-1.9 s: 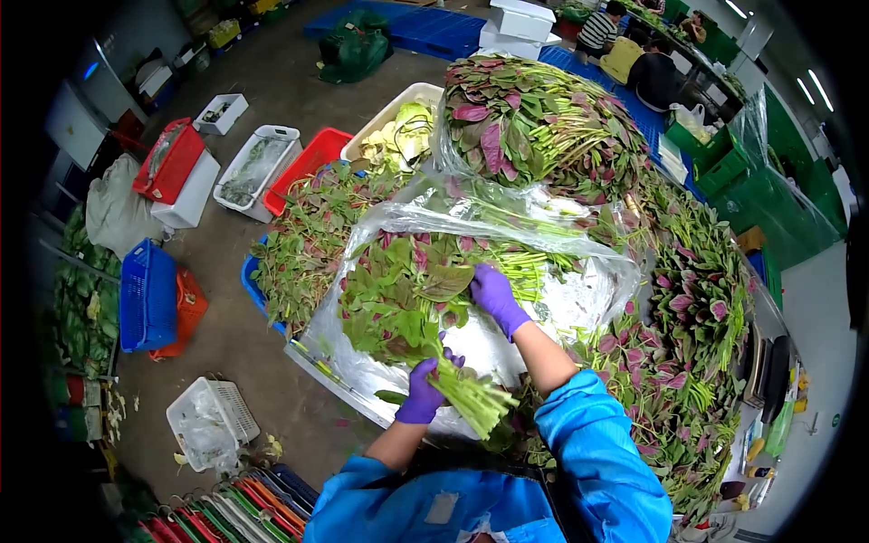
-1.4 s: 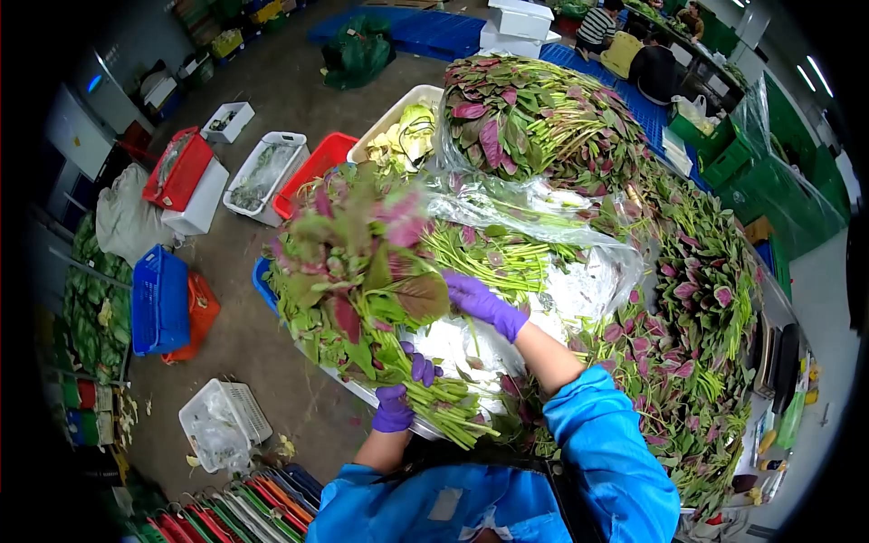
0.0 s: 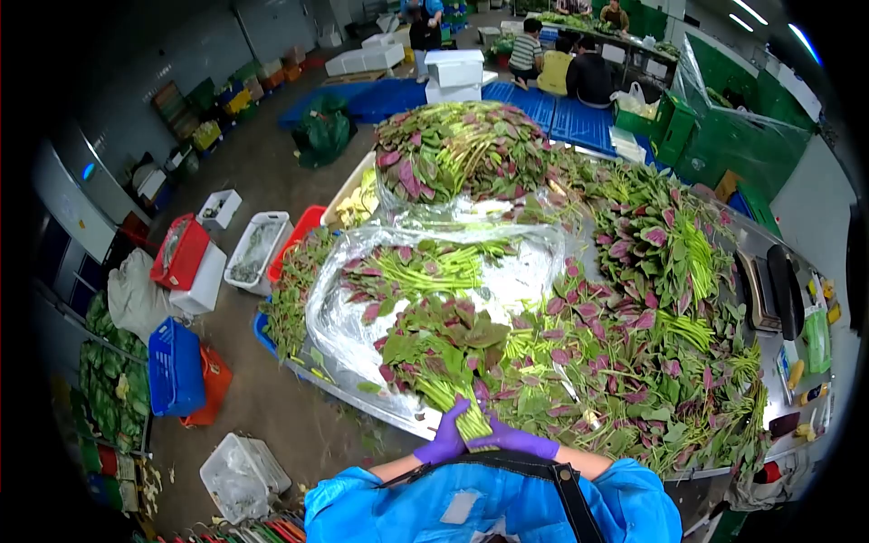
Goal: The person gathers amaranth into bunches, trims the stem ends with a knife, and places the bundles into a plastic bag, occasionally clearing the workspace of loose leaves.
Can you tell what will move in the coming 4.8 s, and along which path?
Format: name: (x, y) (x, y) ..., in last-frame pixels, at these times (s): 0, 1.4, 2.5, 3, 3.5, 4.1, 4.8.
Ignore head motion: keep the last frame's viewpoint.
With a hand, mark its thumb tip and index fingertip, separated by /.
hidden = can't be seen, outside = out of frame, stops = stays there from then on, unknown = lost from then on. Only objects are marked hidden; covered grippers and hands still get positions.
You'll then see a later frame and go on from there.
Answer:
curved knife with a pale handle: (576, 398) hidden (526, 337) (554, 351) (571, 363) (588, 374) (614, 390)
large amaranth bunch: (445, 367) (476, 365) (471, 371) (485, 378) (470, 376) (495, 359) (524, 356)
left hand: (465, 403)/(476, 398) (488, 396)/(521, 373) (503, 362)/(518, 332) (494, 383)/(520, 361) (490, 362)/(510, 334) (511, 351)/(524, 316) (491, 406)/(511, 380)
right hand: (466, 445)/(466, 416) (523, 380)/(500, 381) (543, 364)/(548, 337) (547, 372)/(550, 355) (573, 383)/(578, 372) (581, 389)/(593, 376) (520, 402)/(497, 403)

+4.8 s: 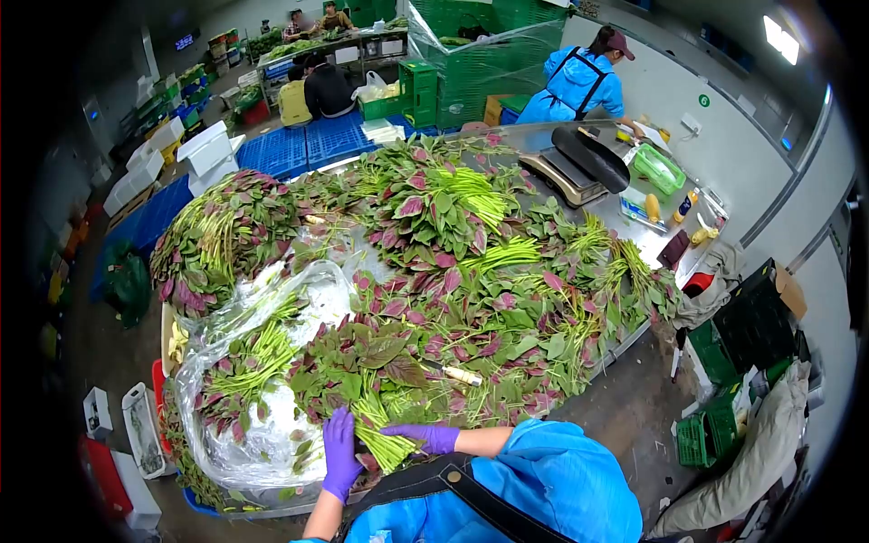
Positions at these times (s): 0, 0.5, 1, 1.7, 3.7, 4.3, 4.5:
large amaranth bunch: (356, 391) (359, 397) (361, 391) (356, 390) (407, 446) (335, 454) (335, 458)
left hand: (367, 447)/(359, 417) (374, 430)/(384, 427) (374, 438)/(382, 431) (358, 438)/(358, 429) (400, 479)/(396, 447) (356, 482)/(364, 463) (348, 481)/(355, 468)
right hand: (382, 429)/(369, 442) (376, 446)/(379, 445) (379, 449)/(371, 451) (384, 441)/(374, 440) (453, 424)/(441, 430) (407, 333)/(400, 324) (406, 358)/(398, 350)

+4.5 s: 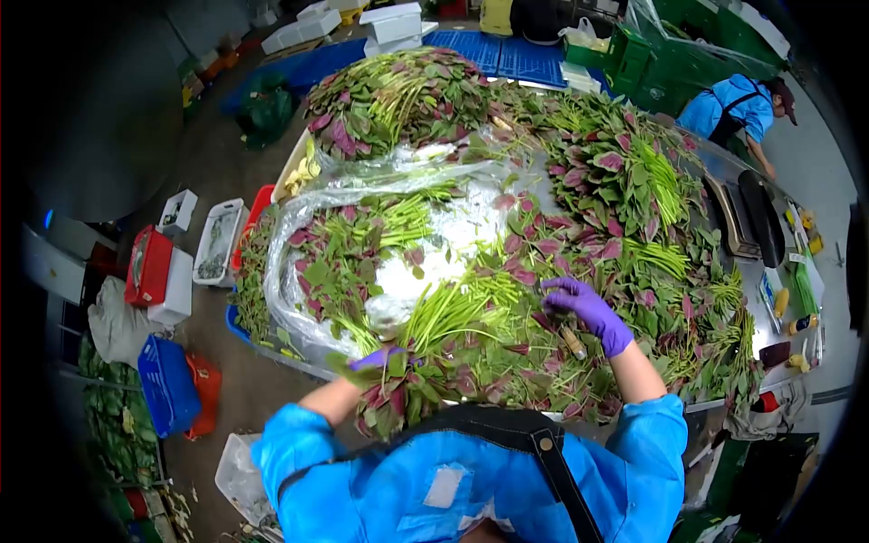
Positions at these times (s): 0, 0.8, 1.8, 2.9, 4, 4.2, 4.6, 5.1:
large amaranth bunch: (414, 353) (410, 334) (377, 338) (468, 295) (468, 290) (481, 281) (472, 247) (459, 303)
left hand: (412, 381)/(426, 371) (403, 350)/(409, 329) (365, 332)/(389, 322) (462, 354)/(470, 349) (402, 334)/(410, 331) (367, 306)/(373, 305) (433, 317)/(437, 312) (463, 359)/(483, 355)
right hand: (550, 297)/(544, 285) (543, 290)/(544, 261) (510, 355)/(504, 347) (460, 371)/(452, 357) (557, 356)/(541, 345) (587, 334)/(572, 322) (509, 320)/(502, 312) (461, 382)/(479, 368)

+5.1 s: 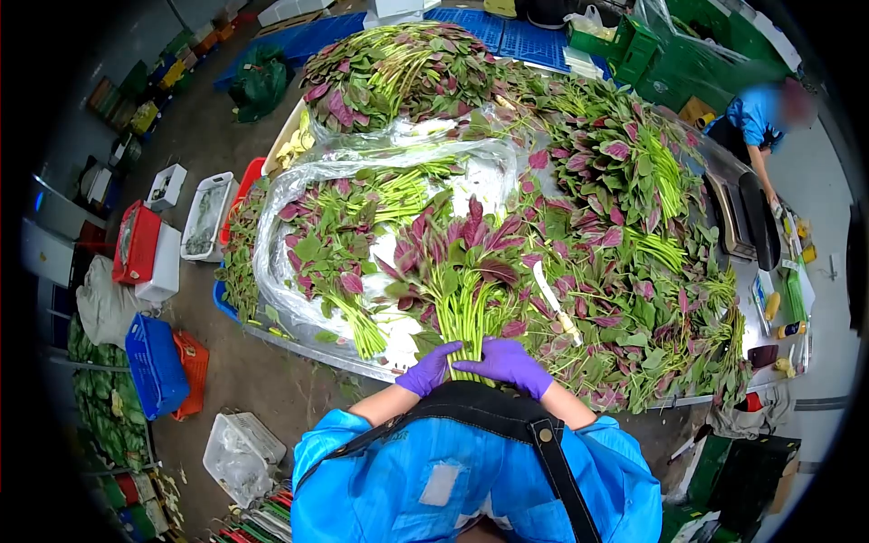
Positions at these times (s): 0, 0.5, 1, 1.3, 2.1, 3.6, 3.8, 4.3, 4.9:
large amaranth bunch: (459, 285) (458, 284) (460, 278) (458, 214) (632, 99) (633, 152) stops
small amaranth bunch: (337, 285) (337, 285) (337, 285) (337, 285) (337, 285) (325, 284) (296, 296) (417, 263) (459, 346)
left hand: (460, 343)/(479, 338) (478, 352)/(486, 334) (486, 348)/(487, 325) (558, 323)/(548, 289) (552, 285)/(545, 273) (339, 312)/(343, 316) (312, 321)/(318, 319) (396, 372)/(408, 346) (413, 376)/(443, 357)
right hand: (458, 367)/(475, 352) (481, 319)/(491, 317) (519, 347)/(519, 327) (508, 285)/(538, 247) (661, 140)/(666, 132) (346, 348)/(341, 320) (344, 326)/(348, 305) (462, 325)/(470, 298) (531, 359)/(513, 334)

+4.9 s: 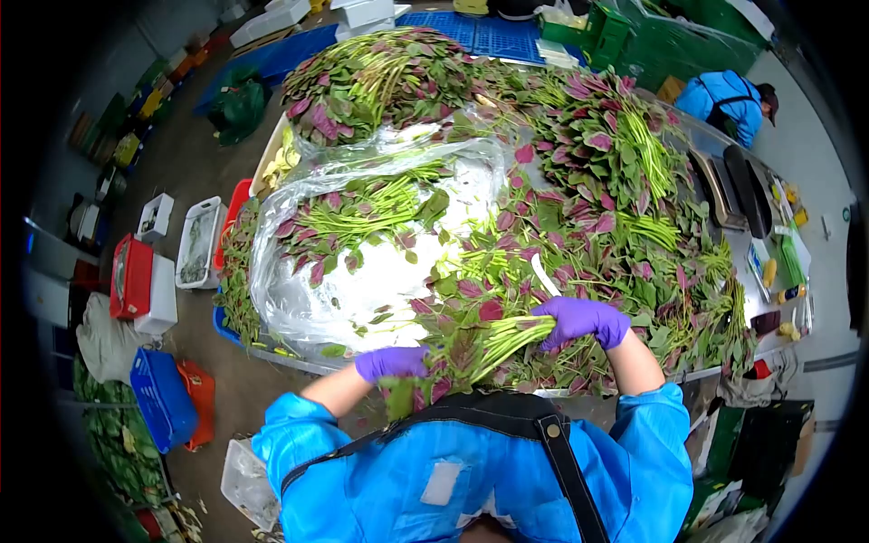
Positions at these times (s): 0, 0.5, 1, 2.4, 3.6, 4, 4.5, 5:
small amaranth bunch: (468, 346) (436, 336) (423, 355) (426, 325) (430, 314) (438, 332) (442, 354) (583, 115)
left hand: (426, 380)/(454, 359) (418, 372)/(431, 365) (418, 390)/(433, 355) (401, 379)/(414, 324) (408, 376)/(425, 321) (405, 383)/(432, 334) (421, 361)/(461, 321) (440, 278)/(442, 266)
right hand: (541, 350)/(520, 328) (527, 298)/(517, 251) (450, 359)/(420, 320) (447, 330)/(437, 311) (496, 286)/(521, 240) (560, 262)/(559, 233) (520, 387)/(503, 376) (656, 156)/(651, 148)

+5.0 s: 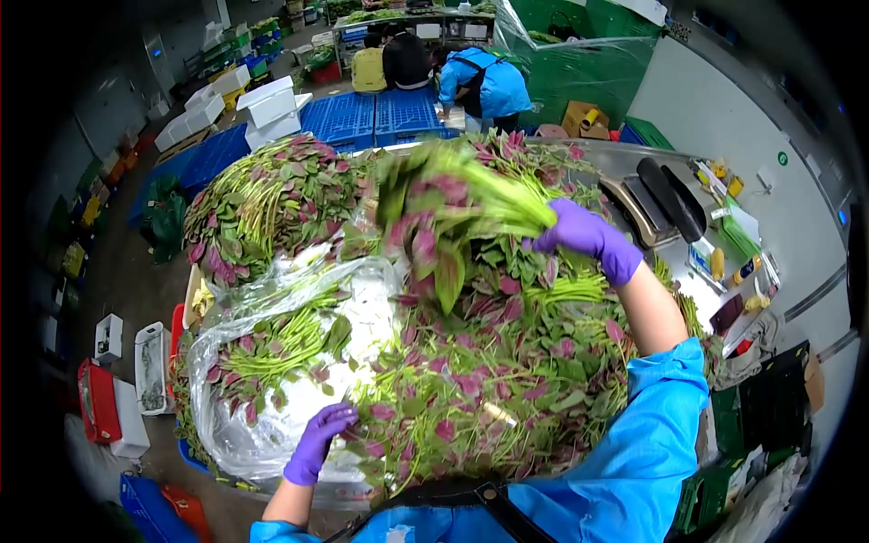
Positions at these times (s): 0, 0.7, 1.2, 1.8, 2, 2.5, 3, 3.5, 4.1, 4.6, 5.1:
small amaranth bunch: (455, 210) (533, 210) stops
long-stemmed amaranth bunch: (278, 353) (278, 353) (278, 353) (278, 353) (275, 318) (281, 326) (259, 312) (220, 213) (249, 357) (222, 386) (297, 397)
clear plastic bag: (296, 360) (296, 360) (296, 360) (260, 337) (261, 333) (211, 338) (211, 338) (188, 299) (227, 387) (222, 331) (204, 381)
left hand: (342, 422)/(346, 406) (356, 412)/(361, 408) (297, 402)/(298, 393) (217, 304)/(209, 291) (213, 294)/(209, 286) (214, 332)/(215, 330) (298, 354)/(283, 333) (303, 361)/(292, 341) (258, 369)/(267, 354) (192, 392)/(196, 364) (285, 429)/(291, 407)
right hand: (532, 250)/(527, 240) (557, 204)/(568, 183) (318, 361)/(302, 335) (258, 252)/(258, 245) (272, 304)/(265, 290) (289, 320)/(272, 288) (270, 296)/(255, 274) (240, 223)/(232, 214) (222, 366)/(237, 356) (232, 256)/(234, 249) (249, 359)/(256, 362)

